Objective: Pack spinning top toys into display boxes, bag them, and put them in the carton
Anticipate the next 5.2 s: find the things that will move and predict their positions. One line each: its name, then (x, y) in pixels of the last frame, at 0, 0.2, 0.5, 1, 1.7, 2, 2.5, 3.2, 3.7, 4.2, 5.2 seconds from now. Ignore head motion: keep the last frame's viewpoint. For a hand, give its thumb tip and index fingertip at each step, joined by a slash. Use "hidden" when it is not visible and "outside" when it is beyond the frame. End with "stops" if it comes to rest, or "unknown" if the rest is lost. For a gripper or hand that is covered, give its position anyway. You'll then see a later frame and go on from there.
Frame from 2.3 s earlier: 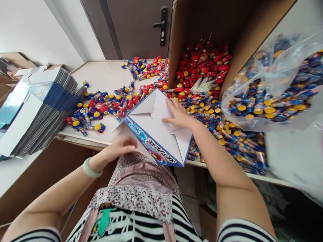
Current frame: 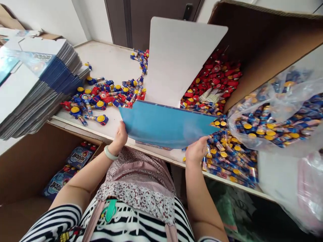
blue and white display box: (169, 121) (161, 121) (163, 117) (160, 114) (159, 125) (158, 121) stops
red spinning top toy: hidden hidden hidden hidden hidden hidden hidden (162, 113) (148, 129) (159, 128) (166, 106)
red spinning top toy: hidden hidden hidden hidden hidden hidden hidden (125, 95) (137, 116) (134, 132) (135, 123)
right hand: (207, 138)/(190, 139) (196, 135)/(176, 136) (190, 122)/(180, 118) (180, 111)/(185, 102) (163, 119)/(163, 116) (151, 110)/(151, 111) (129, 109)/(125, 107) (167, 103)/(163, 104) (158, 115)/(159, 112) (156, 123)/(150, 123) (160, 108)/(168, 100)

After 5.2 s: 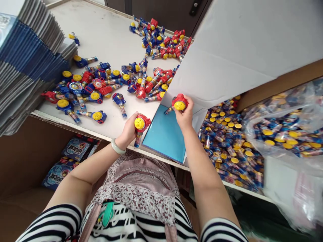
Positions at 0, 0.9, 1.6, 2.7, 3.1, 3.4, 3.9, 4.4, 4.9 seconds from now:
red spinning top toy: (178, 104) (168, 107) (171, 107) stops
red spinning top toy: (141, 126) (144, 126) (174, 118) (166, 118) stops
red spinning top toy: (141, 91) (141, 91) (147, 87) (177, 132) (167, 136) (173, 132) (163, 132) stops
red spinning top toy: (156, 97) (156, 97) (156, 97) (158, 98) (150, 104) (142, 106) (147, 118) (186, 146) (166, 150)
blue spinning top toy: (120, 102) (120, 102) (120, 102) (120, 102) (120, 102) (120, 102) (120, 102) (120, 102) (127, 104)
left hand: (138, 108)/(141, 117) (140, 109)/(144, 117) (146, 96)/(144, 86) (150, 101)/(149, 95) (142, 105)/(140, 109) (129, 115)/(130, 116) (135, 134)/(132, 128) (131, 116)/(130, 110) (124, 115)/(123, 108)
right hand: (171, 107)/(181, 96) (163, 114)/(169, 99) (167, 120)/(179, 110) (168, 135)/(185, 125) (164, 138)/(173, 130) (165, 134)/(180, 126) (162, 139)/(169, 125) (171, 150)/(194, 138) (163, 152)/(175, 143)

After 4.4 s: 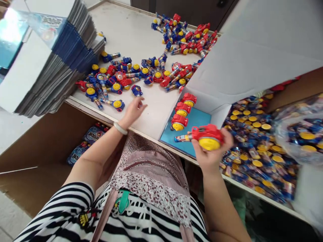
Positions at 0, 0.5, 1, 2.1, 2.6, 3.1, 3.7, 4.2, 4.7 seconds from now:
red spinning top toy: (204, 137) (182, 140) (184, 138) (177, 138) stops
blue spinning top toy: (137, 91) (147, 96) (151, 100) (217, 103) (215, 106) (215, 107) (207, 108) stops
blue spinning top toy: (116, 105) (116, 105) (116, 105) (116, 105) (119, 106) (122, 108) (141, 111) (142, 110) (142, 106)
left hand: (149, 107)/(148, 102) (142, 106)/(142, 100) (146, 110)/(144, 106) (199, 113)/(199, 114) (130, 95)/(124, 89) (127, 111)/(126, 105) (142, 116)/(143, 108) (142, 118)/(144, 103) (139, 106)/(139, 104)
right hand: (187, 141)/(214, 130) (178, 143)/(193, 133) (179, 143)/(191, 132) (210, 115)/(231, 99) unknown

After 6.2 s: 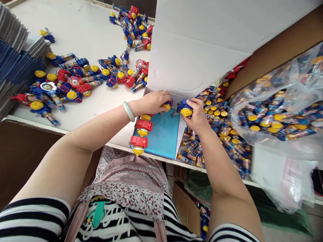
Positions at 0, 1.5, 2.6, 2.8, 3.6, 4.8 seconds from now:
blue spinning top toy: hidden hidden (111, 83) (187, 107) (173, 117) (161, 118)
blue spinning top toy: hidden hidden hidden hidden (110, 85) (177, 94)
left hand: (166, 108)/(170, 103) (166, 102)/(172, 94) (101, 74)/(103, 54) unknown
right hand: (183, 114)/(185, 100) (174, 117)/(177, 100) (110, 93)/(107, 54) (176, 114)/(199, 92) (169, 121)/(179, 111) (167, 117)/(187, 85)

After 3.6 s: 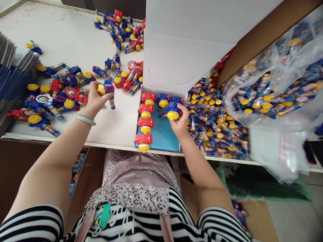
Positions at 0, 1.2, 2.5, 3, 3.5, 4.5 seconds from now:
blue spinning top toy: (172, 112) (161, 114) stops
blue spinning top toy: (106, 89) (174, 90) (177, 116) stops
red spinning top toy: hidden (79, 105) (82, 97) (114, 111) (210, 134) (178, 132)
blue spinning top toy: (70, 106) (70, 106) (70, 106) (70, 106) (87, 107) (94, 102)
left hand: (114, 95)/(104, 87) (181, 99)/(167, 86) (101, 105)/(100, 101) (135, 130)/(140, 124) (89, 112)/(85, 102) (90, 95)/(88, 82)
right hand: (169, 116)/(177, 106) (168, 111)/(183, 79) unknown

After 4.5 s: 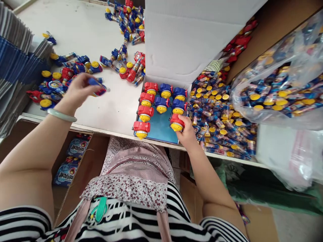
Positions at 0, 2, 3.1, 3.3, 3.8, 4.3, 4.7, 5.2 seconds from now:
blue spinning top toy: (97, 86) (161, 116) stops
blue spinning top toy: (47, 105) (55, 104) (167, 134) (163, 133) (160, 133) stops
red spinning top toy: (80, 79) (80, 79) (84, 83) (83, 83) (87, 80) (155, 101) (222, 134) (177, 138)
left hand: (93, 78)/(92, 66) (66, 112)/(58, 107) (101, 88)/(91, 83) (98, 86)/(90, 85) (98, 88)/(94, 90) (143, 122)/(143, 124) (153, 121)/(161, 117) (157, 135)/(162, 131)
right hand: (175, 127)/(178, 115) (158, 125)/(155, 103) (163, 137)/(167, 130) (166, 136)/(163, 127) (164, 138)/(159, 126) (152, 115)/(174, 81) (196, 134)/(231, 116) (175, 141)/(175, 131)

